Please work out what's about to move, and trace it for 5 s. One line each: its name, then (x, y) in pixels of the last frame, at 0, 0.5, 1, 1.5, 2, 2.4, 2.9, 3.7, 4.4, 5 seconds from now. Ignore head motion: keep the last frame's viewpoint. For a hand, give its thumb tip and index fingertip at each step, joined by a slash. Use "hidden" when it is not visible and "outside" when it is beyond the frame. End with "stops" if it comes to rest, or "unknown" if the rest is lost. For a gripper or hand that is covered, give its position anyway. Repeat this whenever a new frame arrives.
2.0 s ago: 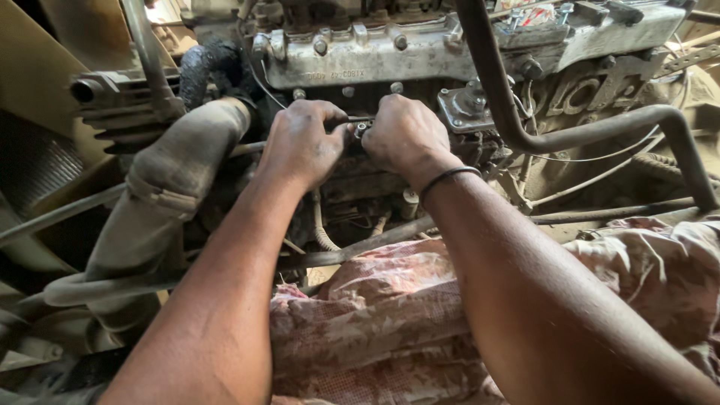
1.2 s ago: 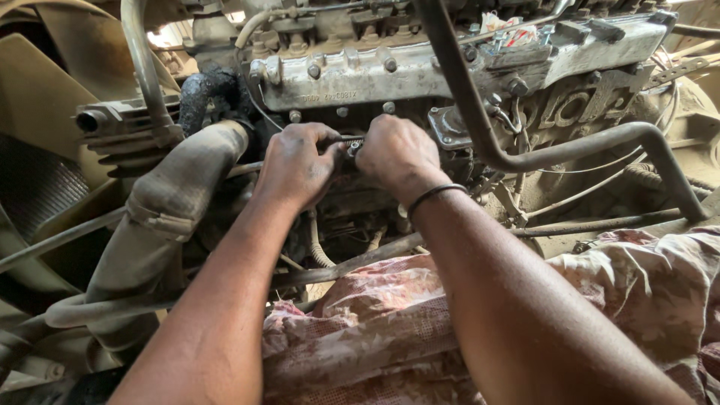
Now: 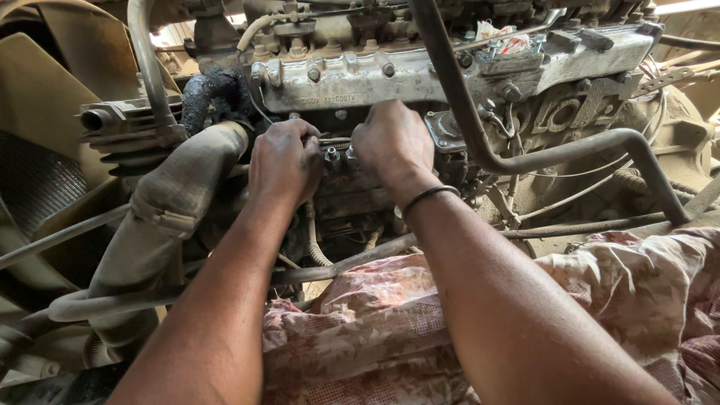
left hand: (313, 138)/(317, 137) (314, 136)/(315, 133) (311, 138)/(314, 136) (315, 137)/(319, 135) (314, 137)/(320, 139) (315, 137)/(319, 138) (316, 137)/(321, 133) (319, 144)/(323, 139) (327, 150)/(332, 139) (331, 154)/(332, 139)
right hand: (366, 133)/(369, 135) (391, 95)/(399, 102) (379, 103)/(389, 104) (369, 105)/(380, 104) (377, 110)/(375, 109) (368, 121)/(372, 118) (378, 136)/(387, 136) (366, 154)/(379, 150) (362, 148)/(375, 145) (361, 148)/(375, 150)

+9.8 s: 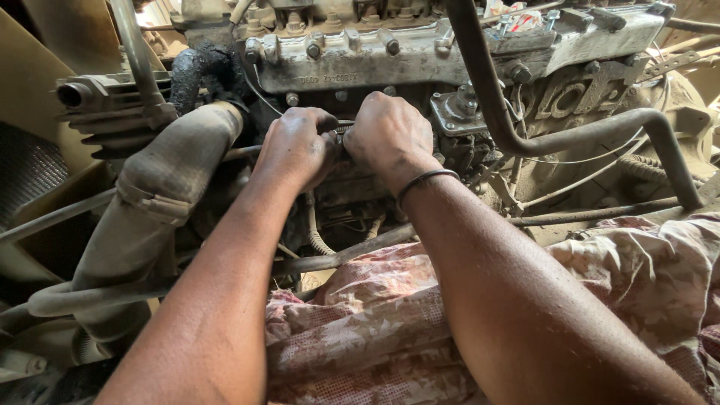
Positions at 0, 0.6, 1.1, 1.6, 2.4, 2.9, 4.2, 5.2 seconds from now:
metal fuel injector pipe assembly: hidden hidden hidden (349, 13) (353, 58) (349, 72) (363, 96) (355, 95)
left hand: (331, 138)/(331, 126) (333, 135)/(332, 123) (331, 136)/(331, 122) (325, 121)/(324, 115) (339, 98)/(316, 82) (331, 112)/(316, 101) (313, 99)/(312, 84) (330, 135)/(311, 117)
right hand: (355, 135)/(370, 133) (346, 139)/(369, 133) (350, 138)/(369, 134) (358, 132)/(375, 131) (412, 66)/(410, 54) (406, 92)/(392, 79) (442, 39)/(415, 94) (402, 44)/(412, 86)

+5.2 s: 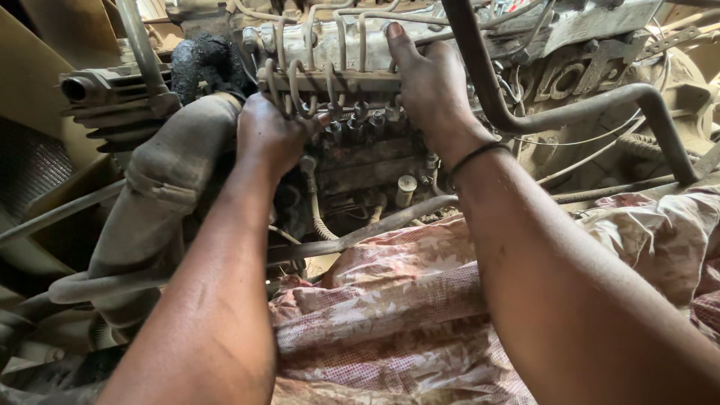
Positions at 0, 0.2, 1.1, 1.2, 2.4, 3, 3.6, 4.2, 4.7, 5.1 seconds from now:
metal fuel injector pipe assembly: (349, 81) (345, 80) (353, 81) (354, 83) (357, 88) (356, 89) (350, 88) (361, 96) (362, 85) (359, 86)
left hand: (325, 121)/(305, 104) (321, 123)/(306, 110) (325, 115)/(302, 104) (324, 115)/(306, 95) (327, 116)/(307, 101) (330, 125)/(308, 119) (324, 121)/(306, 101) (331, 127)/(303, 114) (336, 122)/(312, 109) (335, 121)/(314, 112)
right hand: (393, 28)/(404, 71) (391, 25)/(414, 68) (393, 32)/(422, 66) (394, 35)/(428, 61) (404, 30)/(426, 66) (402, 30)/(429, 62) (391, 35)/(416, 77) (401, 42)/(429, 77) (400, 40)/(421, 70) (400, 41)/(414, 73)

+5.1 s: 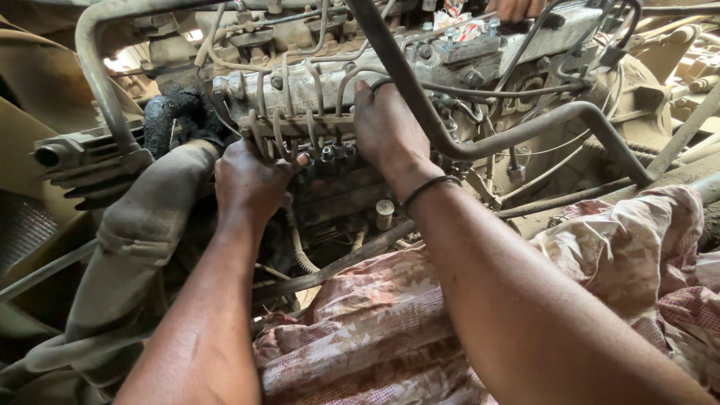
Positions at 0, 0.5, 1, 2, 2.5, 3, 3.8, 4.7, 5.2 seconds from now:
left hand: (305, 160)/(284, 152) (301, 156)/(282, 143) (302, 159)/(276, 161) (302, 158)/(285, 158) (301, 162)/(266, 161) (301, 161)/(285, 163) (278, 131)/(221, 67) (345, 104)/(338, 115) (336, 103)/(357, 85)
right hand: (356, 80)/(376, 106) (363, 71)/(371, 119) (411, 74)/(392, 93) (376, 74)/(378, 98) (373, 83)/(369, 102) (369, 85)/(370, 113) (375, 85)/(377, 126) (376, 72)/(386, 96) (377, 89)/(362, 124)

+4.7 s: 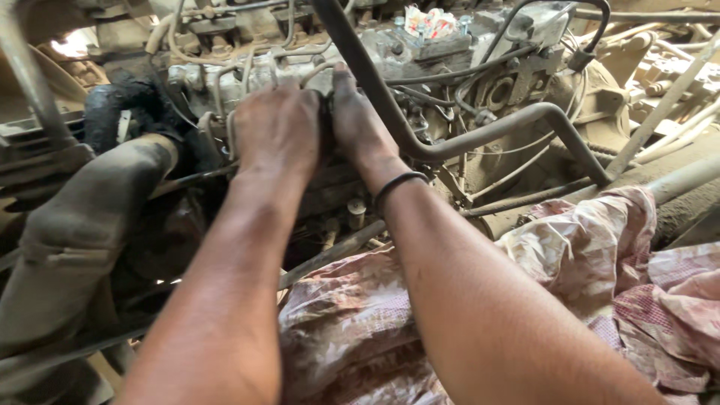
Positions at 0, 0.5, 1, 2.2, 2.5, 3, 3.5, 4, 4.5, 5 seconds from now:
metal fuel injector pipe assembly: (295, 117) (294, 118) (295, 123) (300, 127) (297, 124) (293, 123) (294, 124) (292, 124) (283, 128) (295, 125)
left hand: (306, 99)/(299, 110) (297, 97)/(320, 80) (309, 92)/(307, 109) (315, 108)/(306, 110) (325, 101)/(303, 116) (307, 100)/(296, 106) (313, 96)/(298, 103) (307, 101)/(297, 100) (305, 105)/(292, 105) (316, 98)/(303, 103)
right hand: (339, 67)/(350, 92) (340, 85)/(326, 120) (328, 85)/(351, 113) (438, 117)/(438, 121) (429, 92)/(420, 119) (420, 113)/(430, 129) (447, 105)/(457, 107) (433, 100)/(420, 118) (404, 135)/(414, 148) (372, 113)/(373, 119)

